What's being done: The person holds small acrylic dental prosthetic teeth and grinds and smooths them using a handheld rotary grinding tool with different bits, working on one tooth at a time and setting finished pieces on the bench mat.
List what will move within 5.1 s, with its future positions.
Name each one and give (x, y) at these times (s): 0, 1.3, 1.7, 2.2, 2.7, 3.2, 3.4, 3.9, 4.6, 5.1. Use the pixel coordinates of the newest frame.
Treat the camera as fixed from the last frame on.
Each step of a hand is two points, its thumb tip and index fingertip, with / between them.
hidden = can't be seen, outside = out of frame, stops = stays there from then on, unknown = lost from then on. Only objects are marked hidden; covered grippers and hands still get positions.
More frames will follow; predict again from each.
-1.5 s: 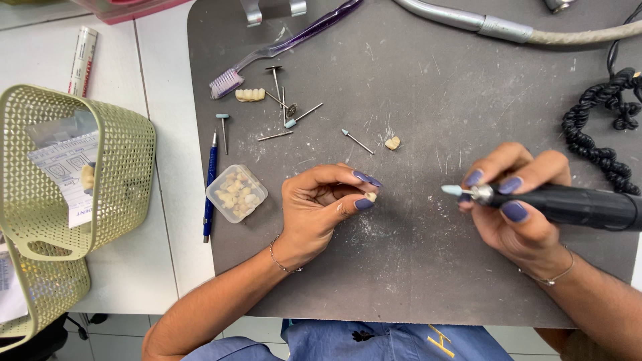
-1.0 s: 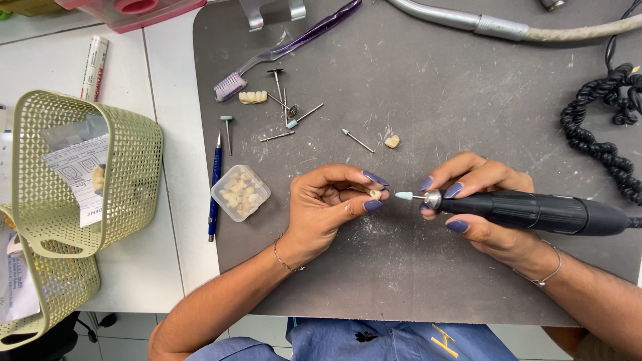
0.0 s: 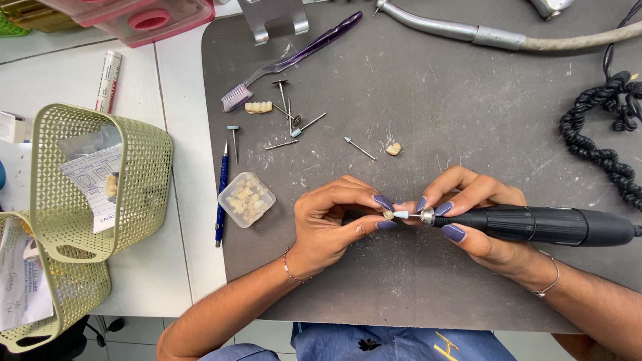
small acrylic tooth: (388, 215) (381, 214) (387, 226) (385, 224) (384, 222) (383, 221) (382, 222) (381, 222) (383, 226) (382, 227)
long blue bullet-tip grinding bit: (405, 215) (403, 215) (400, 224) stops
right hand: (447, 230)/(445, 211) (445, 231)/(442, 214) (444, 239)/(440, 221) stops

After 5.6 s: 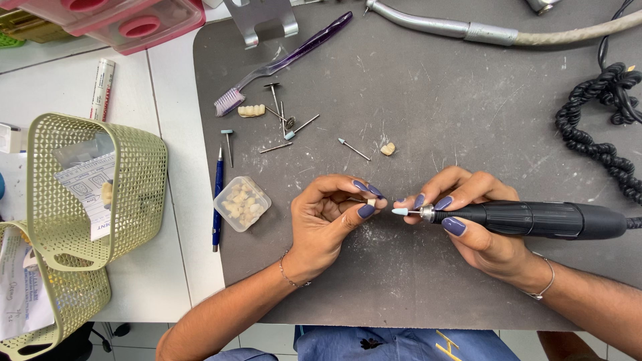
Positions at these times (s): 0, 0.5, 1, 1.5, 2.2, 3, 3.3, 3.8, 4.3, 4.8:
black handheld rotary grinder: (525, 218) (523, 220) (520, 225) (520, 225) (517, 226) (516, 226) (516, 226) (517, 226) (528, 222) (539, 205)
small acrylic tooth: (371, 203) (378, 209) (381, 219) (380, 223) (380, 223) (380, 223) (379, 222) (379, 220) (370, 203) hidden
long blue bullet-tip grinding bit: (404, 212) (400, 210) (395, 217) (397, 221) (396, 225) (394, 223) (393, 227) (394, 223) (407, 208) (426, 188)
left hand: (364, 209)/(359, 190) (371, 214)/(368, 198) (373, 226)/(368, 210) (370, 227)/(364, 199) (371, 226)/(366, 203) (371, 227)/(366, 206) (370, 225)/(365, 206) (369, 221)/(365, 202) (359, 204)/(360, 178) (375, 199)/(386, 182)
right hand: (449, 223)/(446, 210) (444, 225)/(439, 208) (435, 229)/(435, 217) (444, 238)/(436, 219) (438, 234)/(435, 221) (434, 235)/(432, 220) (441, 242)/(431, 225) (434, 231)/(431, 220) (454, 226)/(448, 206) (479, 201)/(470, 191)

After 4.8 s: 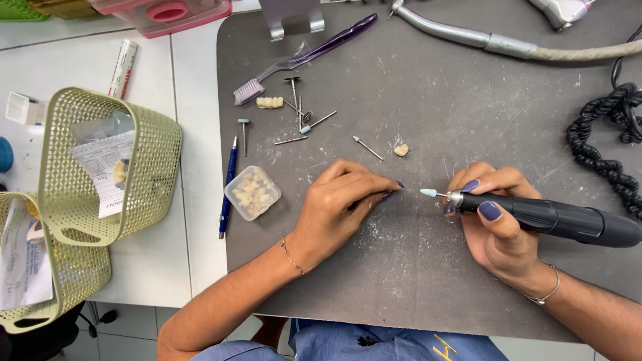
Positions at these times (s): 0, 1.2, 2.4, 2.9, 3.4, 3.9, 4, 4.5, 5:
black handheld rotary grinder: (543, 217) (440, 204) (417, 275) (416, 279) (426, 253) (414, 255) (413, 255) (410, 255) (401, 262)
long blue bullet-tip grinding bit: (432, 193) (332, 199) (358, 255) (359, 256) (316, 201) (262, 133) (264, 128) (258, 135) (251, 143)
left hand: (381, 200)/(393, 184) (386, 214)/(395, 187) (421, 299)/(391, 305) (420, 299)/(392, 308) (269, 159)/(308, 160) (275, 132)/(263, 103) (273, 133)/(260, 100) (288, 140)/(286, 112) (353, 180)/(387, 150)
right hand: (484, 209)/(475, 199) (447, 214)/(465, 196) (437, 308)/(413, 272) (431, 318)/(428, 301) (425, 294)/(443, 283) (415, 297)/(436, 287) (413, 297)/(436, 287) (410, 298)/(431, 290) (400, 307)/(421, 296)

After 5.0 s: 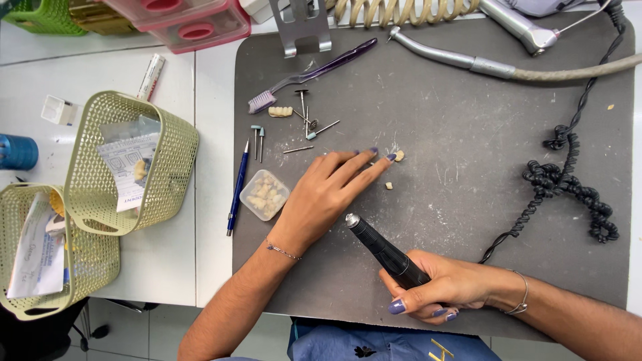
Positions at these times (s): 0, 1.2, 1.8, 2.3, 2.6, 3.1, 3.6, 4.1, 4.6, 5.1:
black handheld rotary grinder: (397, 265) (447, 176) (436, 194) (401, 298) (390, 299) (349, 220) (456, 283) (489, 249) (488, 201) (493, 273)
small acrylic tooth: (388, 186) (388, 186) (388, 186) (388, 186) (388, 186) (388, 186) (388, 186) (378, 186) (369, 186) (373, 203)
small pale-green cone-tip grinding bit: hidden (364, 170) hidden hidden hidden (260, 218) (377, 210) (415, 171) (417, 134) (402, 208)
left hand: (353, 185)/(385, 156) (344, 182)/(358, 155) (354, 210)/(372, 201) (399, 293)/(422, 296) (396, 306)/(398, 292) (334, 242)/(332, 206) (385, 241)/(379, 230) (379, 196)/(387, 183) (361, 189)/(366, 179) (363, 204)/(367, 184)
right hand: (397, 308)/(417, 299) (425, 193)/(452, 173) (417, 209)/(441, 186) (412, 289)/(413, 274) (397, 279)/(401, 263) (367, 320)/(368, 287) (428, 301)/(434, 269) (432, 229)/(453, 208) (442, 168)/(439, 150) (419, 250)/(430, 227)

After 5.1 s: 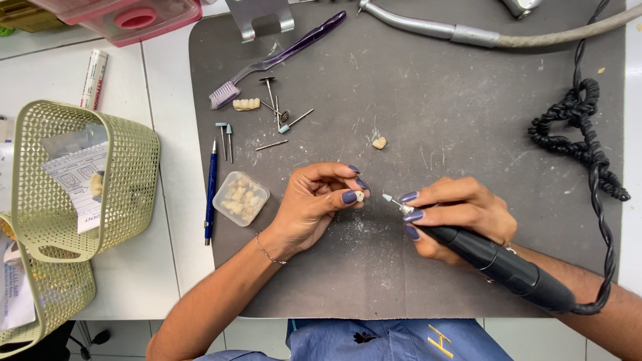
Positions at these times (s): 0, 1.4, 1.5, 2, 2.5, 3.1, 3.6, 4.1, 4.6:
black handheld rotary grinder: (488, 258) (507, 261) (505, 260) (501, 258) (506, 255) (504, 248) (504, 254) (512, 260) (514, 271)
small acrylic tooth: (359, 197) (371, 208) (371, 207) (372, 205) (372, 205) (368, 200) (374, 206) (380, 219) (378, 226)
small pale-green cone-tip grinding bit: (390, 200) (387, 214) (387, 213) (384, 211) (388, 212) (395, 203) (392, 210) (397, 223) (394, 237)
left hand: (350, 196)/(352, 174) (363, 211)/(373, 161) (365, 208)/(373, 161) (364, 205)/(372, 164) (363, 205)/(369, 164) (359, 199)/(363, 174) (361, 204)/(366, 186) (369, 221)/(365, 176) (367, 229)/(366, 198)
right hand: (411, 239)/(421, 215) (413, 237)/(420, 227) (411, 240)/(418, 227) (409, 234)/(416, 223) (423, 254)/(421, 225) (422, 236)/(428, 215) (422, 246)/(424, 224) (431, 257)/(433, 229) (426, 265)/(432, 243)

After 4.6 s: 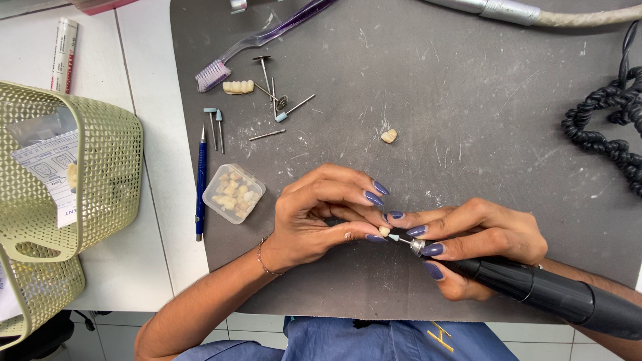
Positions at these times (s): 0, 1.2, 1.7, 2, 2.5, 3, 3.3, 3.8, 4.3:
left hand: (370, 228)/(370, 197) (370, 228)/(370, 195) (371, 227)/(369, 195) (370, 226)/(368, 193) (370, 222)/(365, 183) (373, 222)/(366, 183) (370, 224)/(364, 187) stops

